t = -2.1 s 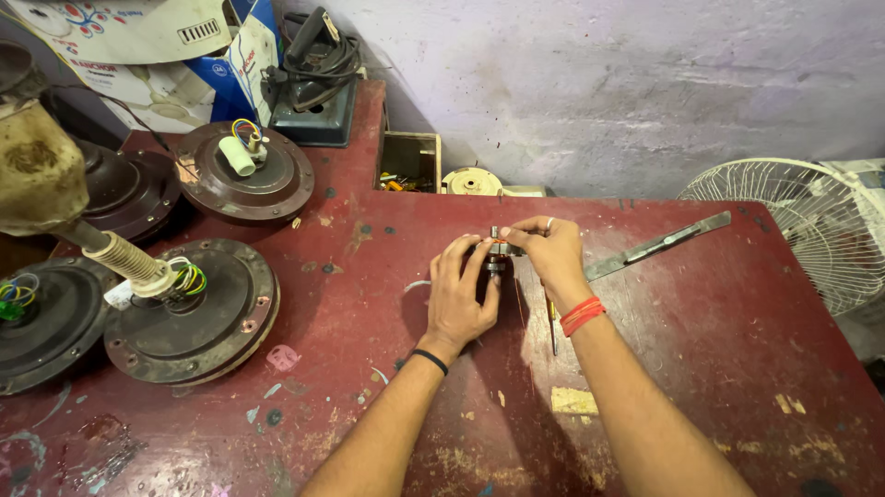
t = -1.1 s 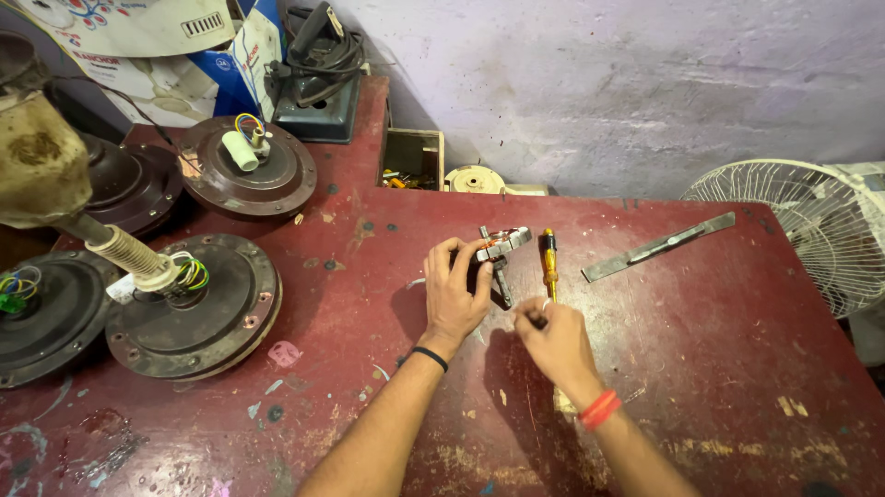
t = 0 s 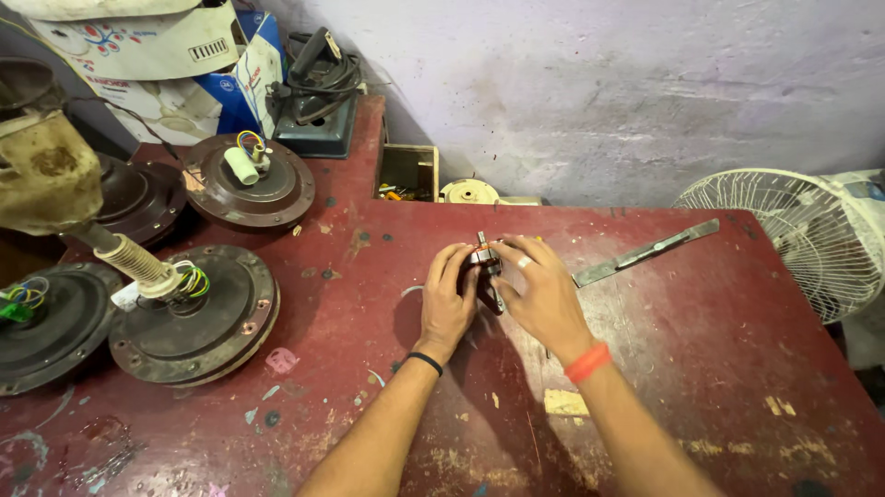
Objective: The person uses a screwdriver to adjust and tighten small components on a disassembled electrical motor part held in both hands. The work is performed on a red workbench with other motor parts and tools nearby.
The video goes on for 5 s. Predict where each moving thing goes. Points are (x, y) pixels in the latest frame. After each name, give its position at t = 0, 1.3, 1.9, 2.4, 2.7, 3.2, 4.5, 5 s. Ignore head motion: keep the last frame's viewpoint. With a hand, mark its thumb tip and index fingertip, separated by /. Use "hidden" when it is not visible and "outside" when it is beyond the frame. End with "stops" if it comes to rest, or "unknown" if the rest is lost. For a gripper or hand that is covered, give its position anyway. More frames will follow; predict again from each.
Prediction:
small motor stator with metal shaft: (487, 261) (487, 256) (489, 261) (494, 264) (502, 264) (512, 253) (501, 247) (502, 251)
left hand: (476, 270)/(468, 247) (464, 380)/(482, 392) outside outside/(320, 412) (492, 273)/(496, 218) (501, 260)/(503, 237) (510, 265)/(506, 260) (504, 263)/(502, 243)
right hand: (498, 286)/(496, 246) (500, 262)/(500, 239) (502, 265)/(500, 243) (507, 272)/(506, 249) (513, 274)/(510, 246) (518, 268)/(520, 263) (524, 245)/(525, 240) (510, 236)/(509, 228)

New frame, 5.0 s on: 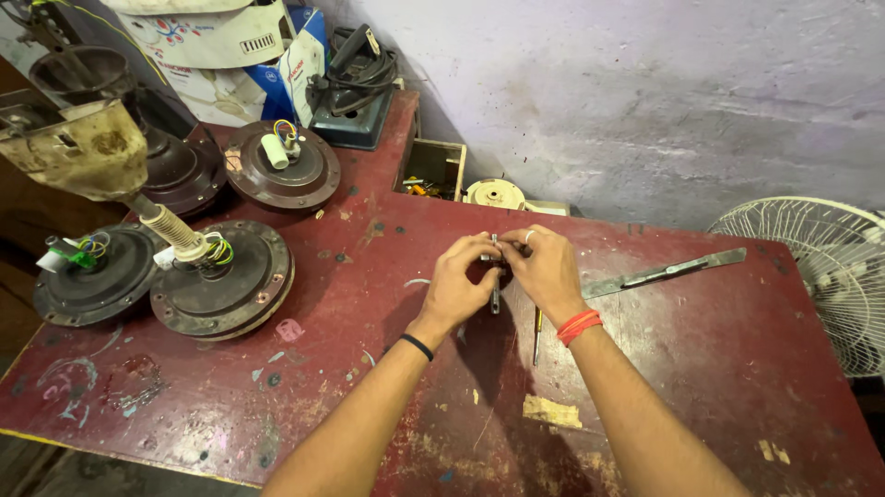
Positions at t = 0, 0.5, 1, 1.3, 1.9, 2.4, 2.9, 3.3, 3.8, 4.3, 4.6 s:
yellow screwdriver with black cap: (538, 312) (538, 312) (538, 312) (538, 312) (538, 312) (538, 312) (538, 312) (538, 312) (542, 288) (601, 187) (558, 182)
left hand: (494, 271)/(495, 251) (495, 267)/(494, 245) (491, 266)/(494, 242) (497, 268)/(497, 245) (500, 267)/(499, 245) (505, 266)/(502, 243) (500, 268)/(497, 245) (492, 262)/(485, 231) (496, 257)/(498, 240) stops
right hand: (504, 245)/(505, 237) (513, 267)/(517, 264) (512, 268)/(514, 262) (511, 263)/(517, 261) (510, 271)/(514, 268) (512, 304)/(513, 301) (494, 415)/(491, 405) (530, 326)/(547, 323) (540, 326)/(541, 327) (544, 221)/(547, 215) (525, 226)/(528, 216)

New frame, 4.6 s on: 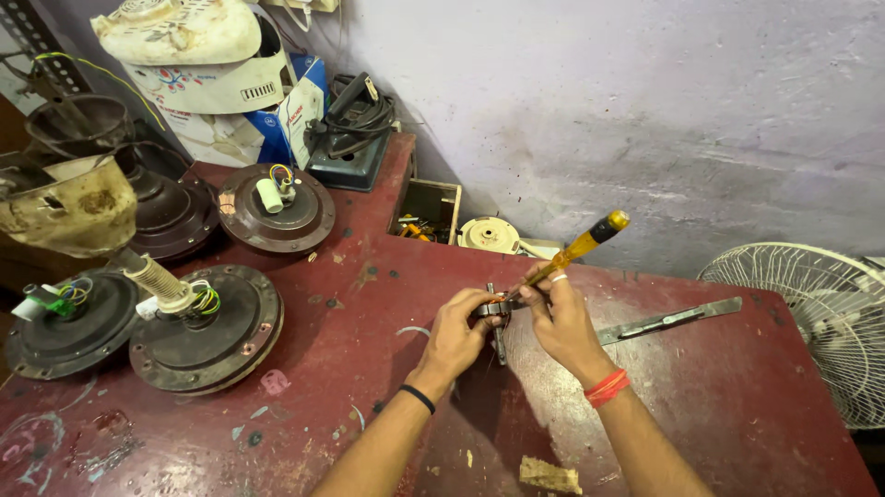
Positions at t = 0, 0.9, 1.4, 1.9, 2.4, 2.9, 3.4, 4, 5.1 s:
yellow screwdriver with black cap: (561, 258) (524, 260) (526, 224) (522, 234) (529, 223) (578, 242) (559, 246) (558, 249) (594, 313)
right hand: (526, 288)/(528, 277) (515, 291)/(506, 278) (503, 271)/(502, 262) (510, 279)/(508, 270) (511, 271)/(510, 261) (538, 273)/(541, 264) (526, 286)/(526, 275) (524, 284)/(526, 274) (559, 345)/(561, 345)

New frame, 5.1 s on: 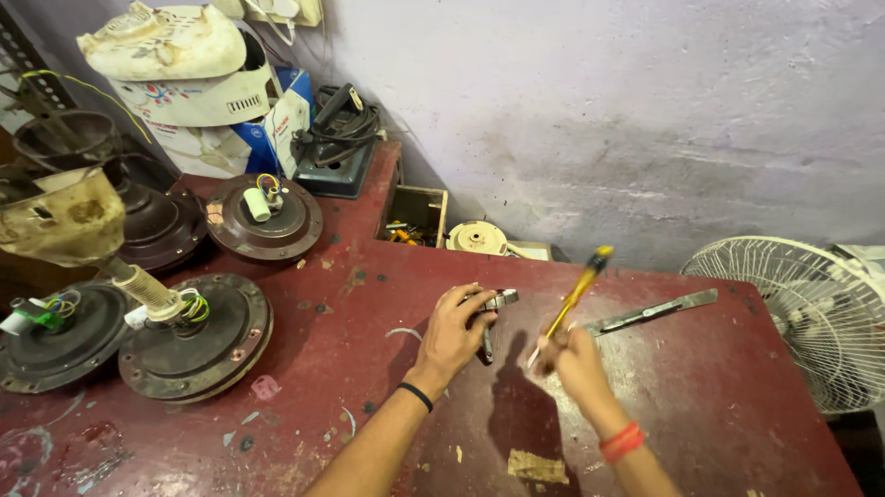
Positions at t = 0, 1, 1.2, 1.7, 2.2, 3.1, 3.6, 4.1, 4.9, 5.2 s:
yellow screwdriver with black cap: (570, 304) (525, 389) stops
left hand: (494, 318)/(492, 293) (485, 314)/(488, 297) (484, 314)/(490, 294) (465, 340)/(483, 336) (466, 328)/(477, 298) (470, 325)/(478, 288) (475, 314)/(477, 291) (483, 319)/(480, 293) (494, 321)/(491, 297) (492, 320)/(491, 297)
right hand: (540, 338)/(542, 339) (498, 326)/(499, 328) (492, 318)/(490, 324) (489, 380)/(488, 381) (492, 300)/(496, 296) (496, 317)/(499, 312) (496, 308)/(497, 299) (501, 313)/(504, 309) (493, 399)/(495, 398) (489, 454)/(490, 450)

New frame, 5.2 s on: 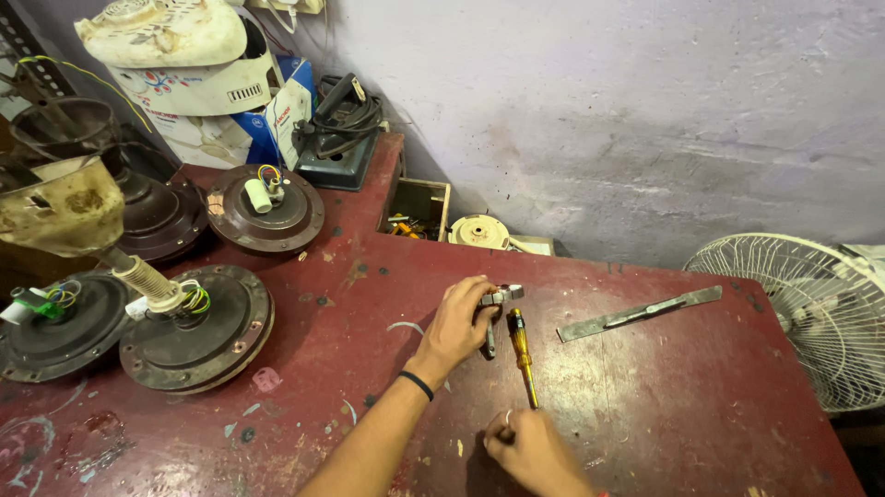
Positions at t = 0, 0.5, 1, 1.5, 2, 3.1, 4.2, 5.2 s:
left hand: (493, 310)/(492, 288) (472, 310)/(479, 280) (479, 308)/(486, 287) (471, 324)/(500, 311) (470, 318)/(488, 318) (487, 318)/(492, 289) (491, 314)/(489, 294) (473, 340)/(491, 335)
right hand: (489, 442)/(490, 438) (489, 312)/(489, 288) (492, 323)/(502, 297) (495, 326)/(496, 322) (501, 332)/(500, 329) (505, 318)/(509, 312) (496, 405)/(496, 400) (493, 381)/(494, 380)

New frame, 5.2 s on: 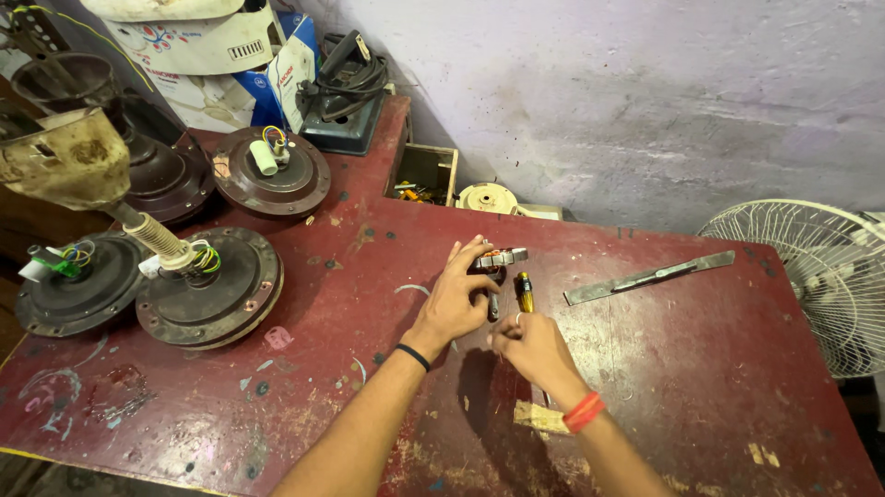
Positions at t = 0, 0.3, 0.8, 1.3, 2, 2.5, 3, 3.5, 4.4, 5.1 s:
left hand: (476, 297)/(495, 291) (473, 288)/(497, 275) (471, 285)/(497, 246) (495, 268)/(496, 247) (485, 283)/(499, 245) (480, 283)/(498, 247) (488, 268)/(494, 245) (489, 274)/(495, 247) (497, 269)/(497, 247) (500, 270)/(497, 249)
right hand: (495, 338)/(497, 337) (511, 282)/(512, 286) (516, 246)/(516, 256) (510, 273)/(513, 270) (504, 266)/(512, 263) (501, 267)/(512, 266) (501, 268)/(515, 261) (511, 266)/(517, 260) (508, 275)/(512, 273) (501, 341)/(501, 339)

